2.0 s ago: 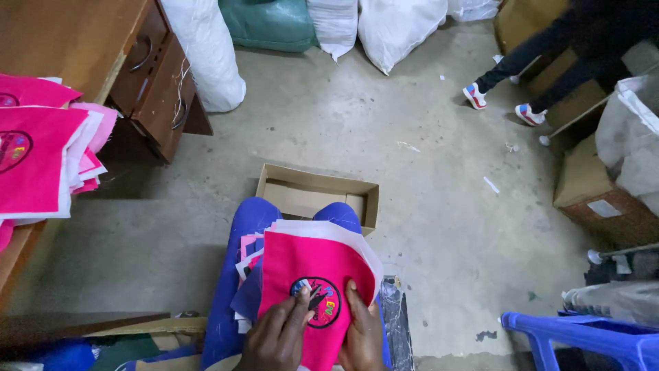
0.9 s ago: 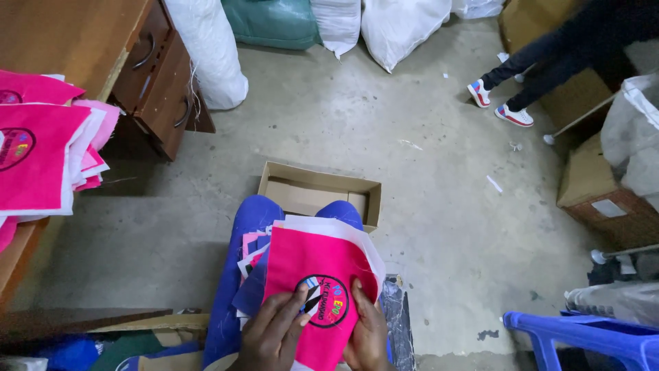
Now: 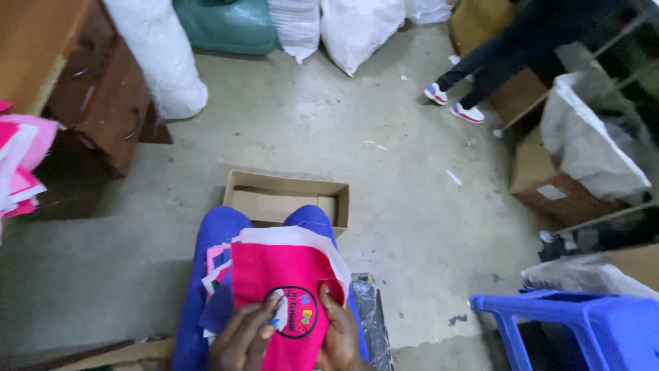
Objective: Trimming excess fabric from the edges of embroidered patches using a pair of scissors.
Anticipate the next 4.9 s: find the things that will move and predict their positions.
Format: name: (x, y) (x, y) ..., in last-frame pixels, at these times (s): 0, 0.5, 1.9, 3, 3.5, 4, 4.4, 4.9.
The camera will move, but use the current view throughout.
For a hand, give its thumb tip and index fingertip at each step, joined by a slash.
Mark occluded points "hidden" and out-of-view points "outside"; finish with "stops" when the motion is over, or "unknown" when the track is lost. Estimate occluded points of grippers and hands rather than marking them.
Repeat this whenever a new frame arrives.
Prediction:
small purple-handled thread snips: (272, 318) (283, 305) (276, 306) (275, 300) (273, 298) (269, 299) stops
left hand: (273, 328)/(275, 303) (279, 322)/(275, 296) (275, 320)/(270, 298) (264, 319)/(274, 290) (257, 315)/(274, 286) (256, 312)/(272, 287) (255, 309)/(268, 287) (252, 318)/(270, 292)
right hand: (324, 289)/(313, 272) (331, 285)/(312, 279) (330, 280)/(305, 276) (321, 284)/(301, 281) (327, 283)/(309, 282) (324, 282)/(302, 281) (316, 290)/(304, 291) (320, 290)/(310, 285)

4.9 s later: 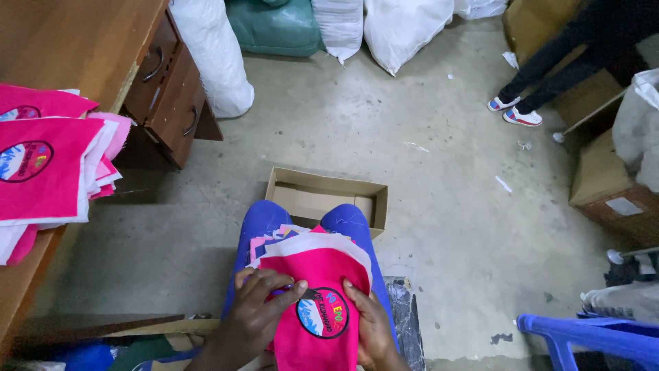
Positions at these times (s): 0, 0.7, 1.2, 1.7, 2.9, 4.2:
small purple-handled thread snips: (299, 292) (308, 303) stops
left hand: (285, 308)/(304, 284) (299, 317)/(309, 294) (298, 320)/(310, 291) (306, 314)/(314, 292) stops

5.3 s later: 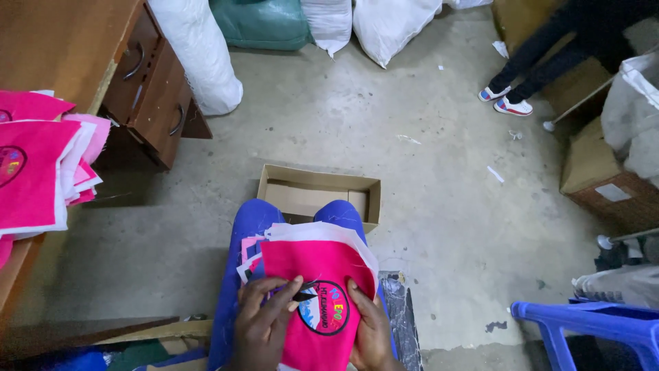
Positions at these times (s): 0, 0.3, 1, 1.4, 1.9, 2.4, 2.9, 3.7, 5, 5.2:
small purple-handled thread snips: (300, 294) (310, 302) (327, 302) (323, 302) (321, 300) (325, 301) (315, 311) (313, 312) (311, 311) (310, 307)
left hand: (296, 304)/(299, 279) (305, 314)/(314, 289) (323, 316)/(325, 295) (320, 318)/(316, 291) (321, 317)/(315, 292) (320, 314)/(320, 293) (307, 320)/(316, 297) (309, 323)/(317, 301) (307, 317)/(311, 299) (300, 316)/(311, 298)

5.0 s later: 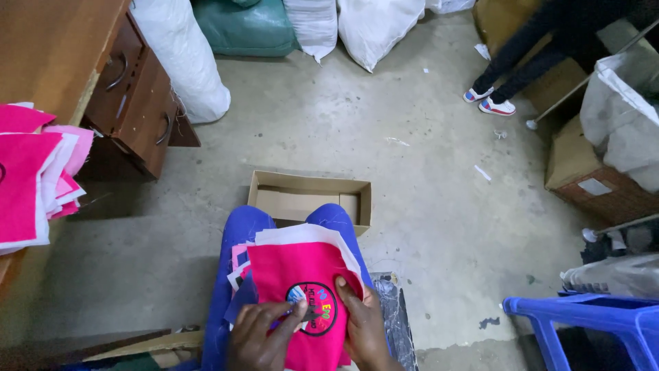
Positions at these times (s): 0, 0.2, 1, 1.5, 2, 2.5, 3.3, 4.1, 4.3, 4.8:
pink fabric patch with round embroidered logo: (308, 300) (307, 302) (302, 272) (324, 262) (315, 290) (327, 290) (332, 288) (330, 290) (329, 291) (326, 297)
small purple-handled thread snips: (304, 314) (303, 310) (293, 279) (291, 290) (290, 302) (305, 319) (313, 330) (313, 332) (310, 327) (298, 309)
left hand: (300, 320)/(303, 302) (294, 319)/(303, 301) (296, 290)/(289, 264) (308, 359)/(330, 344) (300, 322)/(287, 271) (302, 334)/(300, 308) (312, 342)/(310, 318) (311, 343)/(308, 322) (305, 339)/(308, 322) (295, 325)/(288, 303)
right hand: (339, 281)/(330, 280) (335, 283)/(325, 274) (310, 332)/(310, 288) (359, 293)/(350, 279) (335, 283)/(327, 269) (346, 279)/(335, 276) (352, 275)/(340, 269) (349, 279)/(341, 269) (348, 279)/(338, 275) (349, 281)/(333, 278)

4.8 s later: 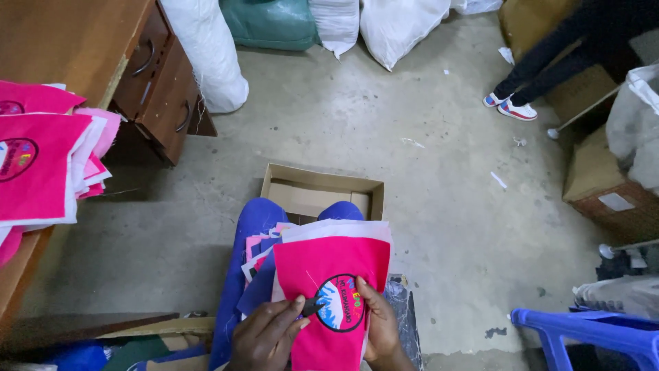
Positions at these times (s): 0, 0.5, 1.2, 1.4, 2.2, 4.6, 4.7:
pink fabric patch with round embroidered logo: (336, 298) (337, 296) (336, 297) (336, 295) (336, 297) (317, 277) (323, 286)
left hand: (304, 324)/(298, 301) (301, 328)/(301, 307) (302, 328)/(298, 304) (302, 328)/(297, 305) (301, 327)/(297, 304) (312, 301)/(325, 276) (265, 254)/(266, 220)
right hand: (360, 283)/(343, 280) (365, 280)/(346, 280) (366, 282)/(347, 283) (364, 280)/(345, 279) (366, 283)/(346, 281) (346, 279)/(340, 264) (350, 268)/(342, 268)

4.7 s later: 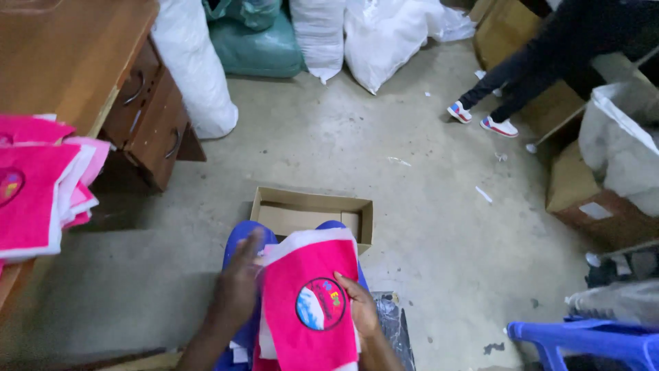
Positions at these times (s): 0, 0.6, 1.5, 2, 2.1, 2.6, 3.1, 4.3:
pink fabric patch with round embroidered logo: (315, 300) (310, 297) (314, 312) (293, 285) (298, 292) hidden hidden hidden
pink fabric patch with round embroidered logo: (11, 193) (11, 193) (11, 193) (11, 193) outside (303, 279) (305, 305) (317, 292)
small purple-handled thread snips: hidden hidden (282, 306) (48, 216) (15, 205) (308, 336) hidden (313, 308)
left hand: (256, 271)/(256, 236) (322, 346)/(333, 326) (281, 311)/(292, 293) (72, 234)/(41, 223) (25, 219)/outside (302, 340)/(310, 333) (245, 278)/(236, 256) (317, 333)/(306, 299)
right hand: (342, 280)/(333, 281) (345, 287)/(333, 281) (337, 314)/(343, 291) (329, 266)/(344, 248) (331, 272)/(340, 254) (340, 291)/(332, 282) (338, 305)/(321, 301) (344, 302)/(332, 291)

